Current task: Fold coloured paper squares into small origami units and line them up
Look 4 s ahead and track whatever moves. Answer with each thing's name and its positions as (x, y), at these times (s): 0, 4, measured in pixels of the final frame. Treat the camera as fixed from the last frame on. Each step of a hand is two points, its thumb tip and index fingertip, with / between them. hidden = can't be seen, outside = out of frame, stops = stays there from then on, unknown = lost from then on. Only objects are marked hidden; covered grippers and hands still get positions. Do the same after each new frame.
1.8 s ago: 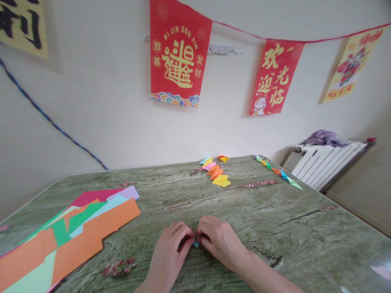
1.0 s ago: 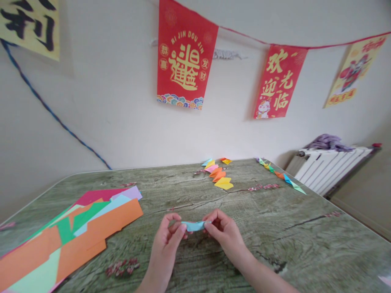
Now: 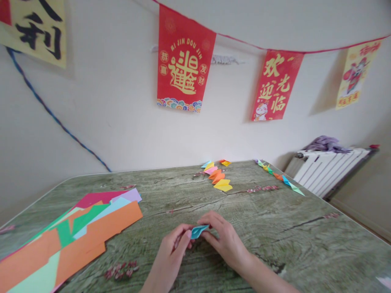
light blue origami unit: (198, 231) (223, 164)
left hand: (192, 230)/(197, 234) (153, 248)/(162, 231)
right hand: (203, 231)/(198, 229) (211, 216)/(215, 226)

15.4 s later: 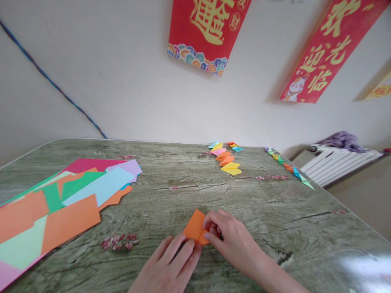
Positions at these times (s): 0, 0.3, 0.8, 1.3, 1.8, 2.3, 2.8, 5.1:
left hand: (188, 270)/(200, 250) (184, 267)/(200, 248) (176, 263)/(200, 248) (188, 273)/(197, 246) (187, 241)/(188, 249) (188, 227)/(189, 234) (186, 226)/(188, 233) (184, 253)/(195, 240)
right hand: (211, 233)/(206, 233) (212, 235)/(208, 236) (230, 239)/(209, 226) (207, 235)/(199, 234) (203, 238)/(200, 241) (207, 254)/(205, 253) (208, 258)/(202, 253) (210, 244)/(199, 251)

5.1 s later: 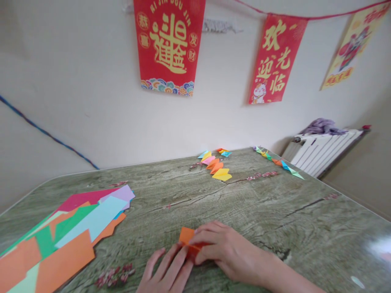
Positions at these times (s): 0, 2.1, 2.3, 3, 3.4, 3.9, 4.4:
orange paper square: (191, 243) (187, 267) (191, 268) (188, 260) (189, 268) stops
right hand: (203, 259)/(194, 268) (194, 268)/(197, 272) (194, 288)/(192, 272) (193, 273)/(200, 274) (195, 268)/(198, 273) (195, 262)/(184, 253) (198, 259)/(182, 248)

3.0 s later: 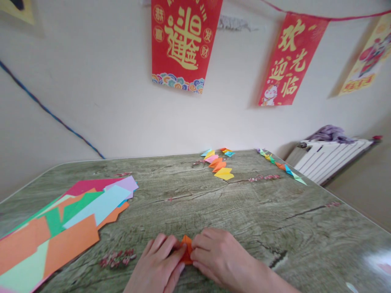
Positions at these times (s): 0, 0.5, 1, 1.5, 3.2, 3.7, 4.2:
orange paper square: (186, 251) (187, 258) (187, 261) (186, 260) (191, 258) (190, 255) (190, 253)
left hand: (182, 265)/(187, 258) (176, 265)/(187, 259) (179, 253)/(184, 254) (175, 253)/(183, 238) unknown
right hand: (191, 263)/(197, 264) (193, 259)/(196, 264) (193, 253)/(184, 244) (196, 251)/(181, 239) (192, 263)/(198, 261) (201, 256)/(192, 251) (198, 267)/(201, 266)

